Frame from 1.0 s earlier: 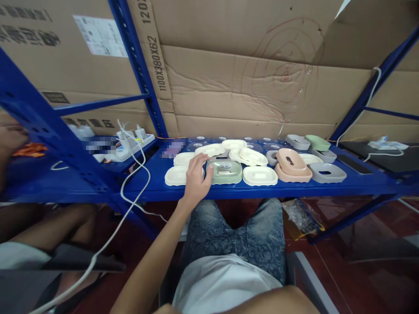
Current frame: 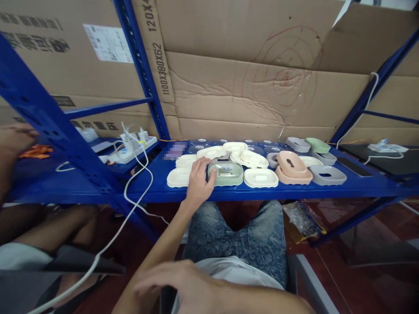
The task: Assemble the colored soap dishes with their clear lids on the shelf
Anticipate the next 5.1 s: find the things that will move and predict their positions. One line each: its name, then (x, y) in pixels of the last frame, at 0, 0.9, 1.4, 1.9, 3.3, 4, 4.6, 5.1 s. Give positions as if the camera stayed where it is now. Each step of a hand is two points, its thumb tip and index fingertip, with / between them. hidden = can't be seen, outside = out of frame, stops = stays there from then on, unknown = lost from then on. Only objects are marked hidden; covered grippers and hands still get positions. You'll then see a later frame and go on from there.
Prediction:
cream soap tray: (261, 178) (258, 178) (235, 177) (230, 172) (236, 178) (234, 176) (230, 170) (227, 166)
pink soap dish: (291, 163) (291, 163) (291, 163) hidden (236, 178) (233, 176) (229, 170) (227, 167)
left hand: (214, 168)/(215, 163) (214, 168)/(215, 163) (233, 168)/(239, 169) (219, 162)/(229, 160) (232, 174)/(238, 168) (230, 174)/(228, 168) (220, 166)/(222, 161) (214, 159)/(215, 151)
right hand: outside/(136, 275) (262, 186)/(262, 187) (243, 192)/(237, 192) unknown

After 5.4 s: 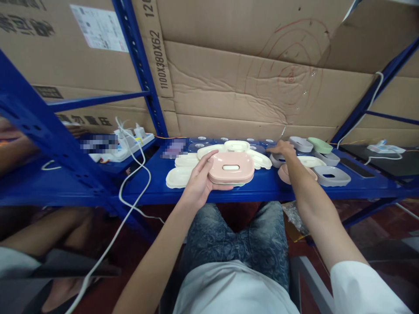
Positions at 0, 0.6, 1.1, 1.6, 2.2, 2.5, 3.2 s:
pink soap dish: (231, 169) (234, 170) (239, 168) (247, 172) (248, 174) (249, 174) (271, 172)
clear lid with sticker: hidden (272, 145) (268, 132) (252, 170) (251, 172) (250, 171) (271, 169)
left hand: (216, 159)/(218, 151) (219, 160)/(222, 153) (226, 164)/(226, 152) (241, 173)/(237, 157) (243, 174)/(240, 160) (246, 176)/(235, 160) (236, 179)/(238, 166)
right hand: (263, 151)/(278, 145) (265, 149)/(279, 145) (262, 132)/(271, 122) (239, 178)/(255, 151) (237, 181)/(257, 152) (252, 175)/(256, 153) (276, 163)/(279, 162)

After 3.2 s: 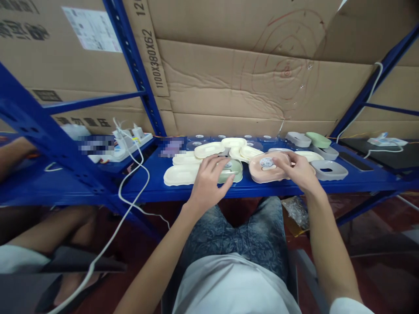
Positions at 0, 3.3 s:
pink soap dish: (266, 167) (258, 170)

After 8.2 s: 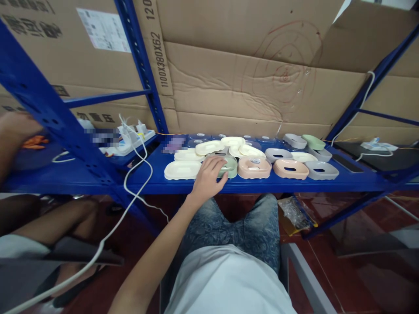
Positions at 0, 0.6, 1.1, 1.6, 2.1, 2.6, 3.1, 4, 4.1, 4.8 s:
pink soap dish: (291, 169) (285, 167) (289, 155) (239, 170) (225, 160) (221, 157) (222, 157) (222, 158) (222, 158) (213, 152)
cream soap tray: (251, 152) (251, 152) (251, 152) (251, 152) (251, 152) (251, 152) (251, 152) (247, 146) (245, 142) (223, 153)
left hand: (226, 172)/(230, 164) (226, 172)/(230, 163) (226, 171)/(229, 163) (236, 164)/(243, 161) (214, 152)/(224, 148) (208, 148)/(220, 146) (208, 149)/(217, 145) (209, 150)/(217, 147) (211, 151)/(218, 147) (206, 148)/(201, 137)

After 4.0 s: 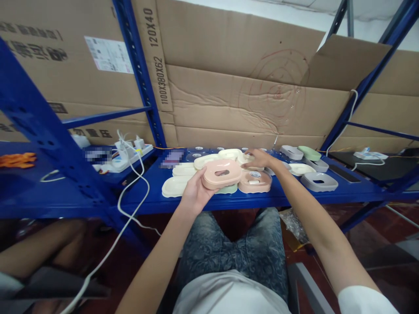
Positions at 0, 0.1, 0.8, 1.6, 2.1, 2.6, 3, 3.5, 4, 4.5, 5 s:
pink soap dish: (222, 174) (222, 174) (213, 169) (242, 169) (241, 170) (234, 173) (224, 163) (226, 145) (229, 138) (229, 139) (231, 143)
cream soap tray: (247, 160) (245, 156) (228, 177) (252, 169) (251, 170) (242, 172) (228, 163) (226, 136) (230, 123) (230, 122) hidden
clear lid with sticker: hidden hidden hidden hidden hidden hidden hidden (254, 158) (258, 153) (242, 135) (232, 146)
left hand: (209, 166)/(217, 162) (211, 167)/(218, 163) (206, 165)/(200, 153) (238, 166)/(232, 161) (238, 168)/(232, 162) (226, 170)/(226, 162) (210, 159)/(216, 151) (216, 141)/(221, 136) (219, 134)/(225, 133) (219, 136)/(227, 139) (225, 137)/(231, 144)
right hand: (243, 166)/(244, 155) (242, 163)/(243, 151) (221, 187)/(221, 142) (255, 162)/(251, 154) (253, 163)/(248, 155) (252, 158)/(247, 155) (274, 153)/(275, 152) (253, 166)/(250, 157) (258, 158)/(256, 148) (247, 143)/(246, 127) (238, 160)/(234, 139)

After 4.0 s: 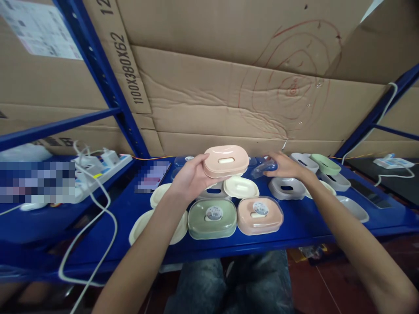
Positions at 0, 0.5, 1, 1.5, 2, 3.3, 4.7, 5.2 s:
pink soap dish: (226, 161) (226, 165) (231, 176) (232, 175) (238, 173) (294, 207) (304, 207) (304, 207)
clear lid with sticker: (264, 167) (245, 158) (231, 171) (231, 170) (237, 170) (294, 202) hidden (300, 201)
left hand: (212, 155)/(222, 149) (213, 156)/(224, 157) (221, 159)/(230, 165) (224, 167)/(223, 164) (230, 169)/(229, 165) (237, 225)/(241, 208) (187, 224)/(189, 209) (204, 188)/(204, 176)
right hand: (264, 174)/(261, 160) (252, 170)/(252, 147) (239, 191)/(234, 162) (241, 193)/(236, 160) (251, 168)/(248, 157) (309, 199)/(305, 191) (246, 191)/(243, 182) (235, 196)/(237, 178)

